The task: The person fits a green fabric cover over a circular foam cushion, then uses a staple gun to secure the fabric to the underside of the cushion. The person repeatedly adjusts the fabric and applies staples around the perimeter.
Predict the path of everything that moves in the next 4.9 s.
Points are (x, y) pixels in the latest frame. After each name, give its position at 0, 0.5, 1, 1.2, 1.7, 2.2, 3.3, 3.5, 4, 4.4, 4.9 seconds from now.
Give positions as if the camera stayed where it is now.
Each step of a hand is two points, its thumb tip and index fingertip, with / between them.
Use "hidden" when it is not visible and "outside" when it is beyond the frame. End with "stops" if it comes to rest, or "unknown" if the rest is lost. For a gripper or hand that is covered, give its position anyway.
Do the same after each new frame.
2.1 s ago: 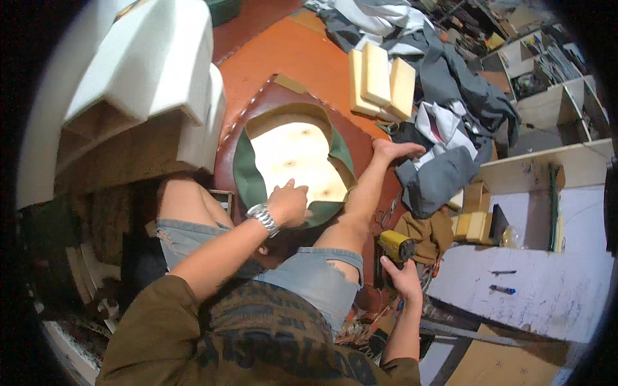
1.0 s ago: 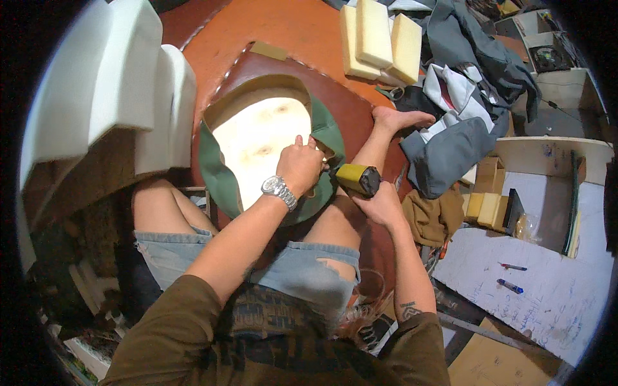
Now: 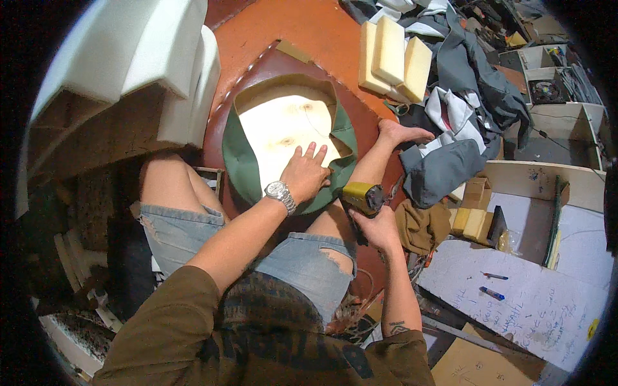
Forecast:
round cushion with green fabric cover: (289, 143) (289, 143) (289, 143) (288, 144) (275, 121) (281, 135) (299, 134) stops
yellow and black staple gun: (363, 200) (347, 200) (332, 204) (365, 218) (383, 235) (382, 235) (352, 223) (350, 214) (339, 203) (327, 203) (328, 201)
left hand: (325, 184)/(322, 176) (326, 184)/(321, 175) (323, 185)/(317, 174) (285, 196)/(279, 172) (231, 129)/(227, 119) (348, 179)/(333, 165) (310, 182)/(303, 172) (313, 179)/(307, 167) (316, 178)/(316, 159) (313, 177)/(315, 158) (301, 182)/(298, 172)
right hand: (351, 212)/(357, 207) (340, 215)/(349, 210) (327, 221)/(341, 212) (350, 226)/(356, 220) (368, 234)/(367, 238) (367, 233)/(366, 236) (342, 236)/(344, 239) (339, 218)/(342, 220) (326, 211)/(327, 214) (315, 209)/(314, 214) (313, 207)/(313, 213)

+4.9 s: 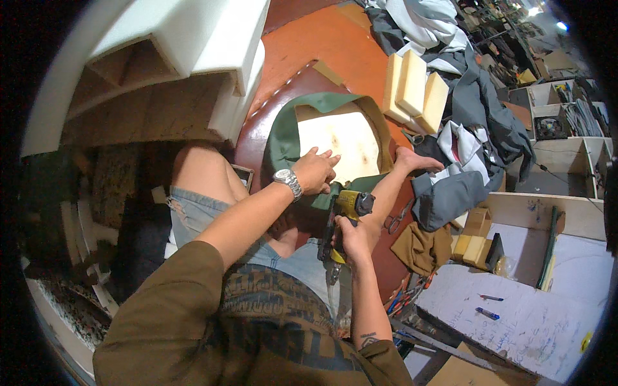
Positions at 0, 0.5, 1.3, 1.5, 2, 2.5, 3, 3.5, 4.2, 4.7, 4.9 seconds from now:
round cushion with green fabric cover: (328, 150) (328, 148) (329, 146) (338, 141) (323, 139) (327, 156) (327, 160) (334, 161) (328, 155) stops
yellow and black staple gun: (350, 212) (340, 213) (367, 247) (362, 243) (366, 245) (380, 242) (372, 219) (377, 230) (392, 225) (361, 219) (357, 214)
right hand: (337, 216)/(335, 223) (329, 217)/(328, 225) (375, 246)/(361, 239) (370, 243)/(356, 236) (372, 245)/(358, 235) (381, 242)/(371, 237) (365, 232)/(366, 228) (367, 230)/(364, 239) (382, 229)/(381, 234) (351, 225)/(351, 227) (344, 221)/(344, 222)

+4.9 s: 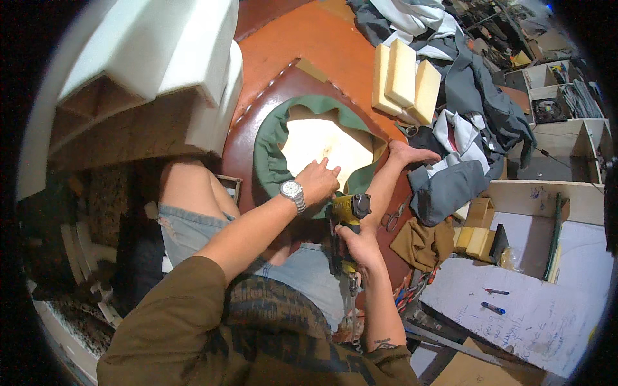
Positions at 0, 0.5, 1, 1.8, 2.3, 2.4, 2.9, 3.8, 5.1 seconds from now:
round cushion with green fabric cover: (319, 154) (318, 156) (317, 155) (320, 154) (318, 154) (317, 155) (316, 155) (319, 154) (300, 132)
yellow and black staple gun: (349, 216) (353, 237) (335, 223) (360, 222) (378, 226) (375, 219) (368, 205) (360, 207) (388, 244)
left hand: (328, 196)/(329, 186) (313, 204)/(305, 190) (314, 197)/(314, 188) (319, 196)/(315, 187) (345, 197)/(339, 184) (345, 194)/(341, 182) (346, 191)/(341, 183) (335, 195)/(334, 186) (354, 158)/(336, 144)
right hand: (335, 224)/(337, 225) (342, 237)/(339, 237) (322, 225)/(321, 230) (346, 225)/(347, 227) (369, 236)/(371, 235) (367, 231)/(369, 230) (359, 216)/(366, 215) (352, 219)/(359, 217) (385, 239)/(379, 237)

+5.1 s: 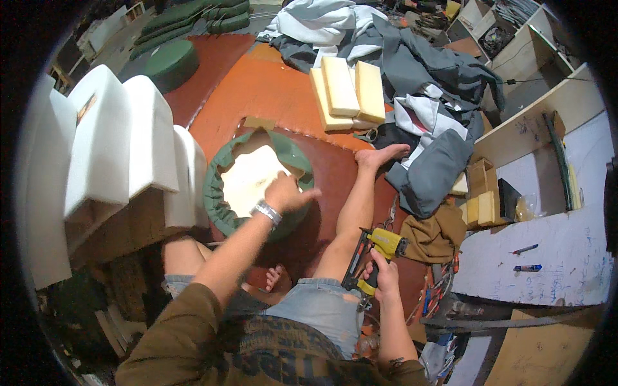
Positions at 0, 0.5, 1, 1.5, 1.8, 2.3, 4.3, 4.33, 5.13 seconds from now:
round cushion with green fabric cover: (259, 183) (277, 200) stops
yellow and black staple gun: (379, 253) (371, 238) (340, 244) (352, 247) (336, 253) (325, 243) (375, 250) (374, 251) (352, 215)
left hand: (313, 187)/(296, 181) (314, 235)/(303, 228) (312, 226)/(304, 218) (304, 235)/(290, 231) (300, 239)/(294, 228) (302, 236)/(297, 227) (334, 224)/(318, 213) (332, 220)/(318, 211) (319, 212)/(314, 203)
right hand: (373, 250)/(369, 250) (361, 248)/(363, 243) (334, 257)/(339, 252) (339, 261)/(344, 263) (330, 264)/(334, 270) (314, 254)/(321, 254) (369, 265)/(372, 257) (368, 264)/(371, 256) (347, 229)/(357, 224)

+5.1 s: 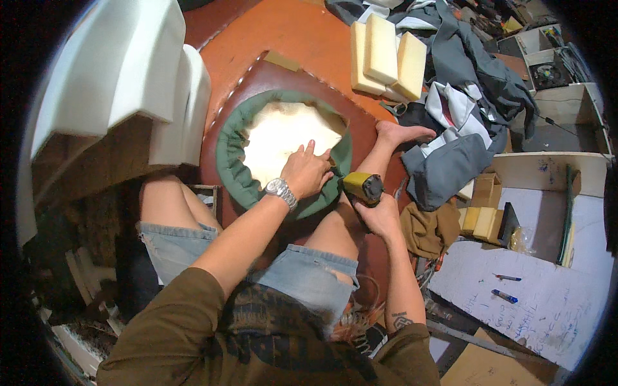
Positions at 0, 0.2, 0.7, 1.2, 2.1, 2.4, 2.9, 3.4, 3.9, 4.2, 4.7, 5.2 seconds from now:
round cushion with green fabric cover: (284, 152) (284, 152) (286, 150) (287, 152) (286, 153) (288, 140) (268, 119) (273, 133) (275, 135) (275, 135) stops
yellow and black staple gun: (363, 189) (359, 193) (358, 197) (360, 203) (387, 225) (388, 229) (390, 234) (349, 211) (335, 187) (335, 187) (327, 192) (316, 195)
left hand: (328, 175)/(324, 163) (329, 175)/(323, 163) (330, 191)/(315, 183) (326, 184)/(322, 179) (220, 147)/(208, 143) (241, 106)/(225, 107) (314, 162)/(298, 157) (303, 176)/(294, 161) (304, 171)/(298, 155) (302, 176)/(290, 165) (298, 178)/(293, 168) (300, 177)/(292, 171)
right hand: (354, 203)/(365, 199) (352, 209)/(364, 205) (349, 210)/(361, 205) (349, 213)/(358, 211) (371, 226)/(374, 224) (377, 227)/(376, 228) (379, 230)/(376, 233) (339, 228)/(343, 220) (326, 202)/(332, 196) (323, 198)/(329, 196) (318, 204)/(327, 201) (300, 205)/(311, 203)

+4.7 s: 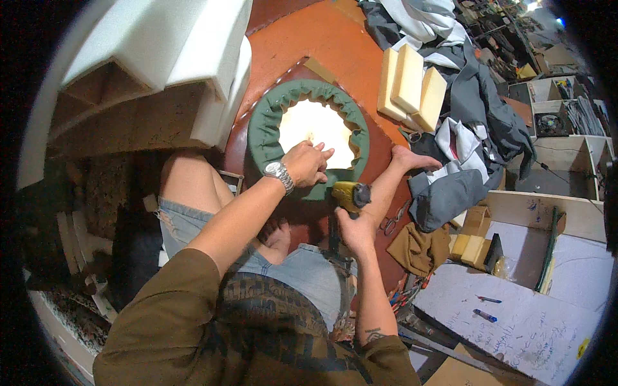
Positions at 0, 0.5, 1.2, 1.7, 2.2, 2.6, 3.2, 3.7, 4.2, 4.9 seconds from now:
round cushion with green fabric cover: (309, 139) (309, 136) (309, 136) (305, 139) (306, 140) (305, 138) (308, 138) (308, 138) (304, 137) (311, 183)
yellow and black staple gun: (349, 201) (339, 202) (380, 211) (377, 192) (369, 188) (366, 193) (395, 225) hidden hidden hidden
metal scissors: (392, 221) (392, 221) (392, 221) (392, 221) (392, 221) (392, 221) (392, 221) (392, 221) (400, 217) (399, 255)
left hand: (321, 183)/(317, 173) (324, 183)/(316, 176) (348, 180)/(334, 164) (346, 170)/(339, 161) (347, 167)/(338, 159) (348, 167)/(339, 156) (327, 125)/(325, 128) (245, 179)/(241, 173) (272, 186)/(278, 165) (317, 229)/(313, 215)
right hand: (340, 211)/(346, 209) (325, 209)/(332, 208) (370, 225)/(373, 220) (370, 201)/(376, 197) (362, 199)/(371, 195) (357, 201)/(367, 198) (381, 229)/(385, 226) (353, 274)/(357, 274) (374, 219)/(387, 217) (375, 243)/(377, 240)

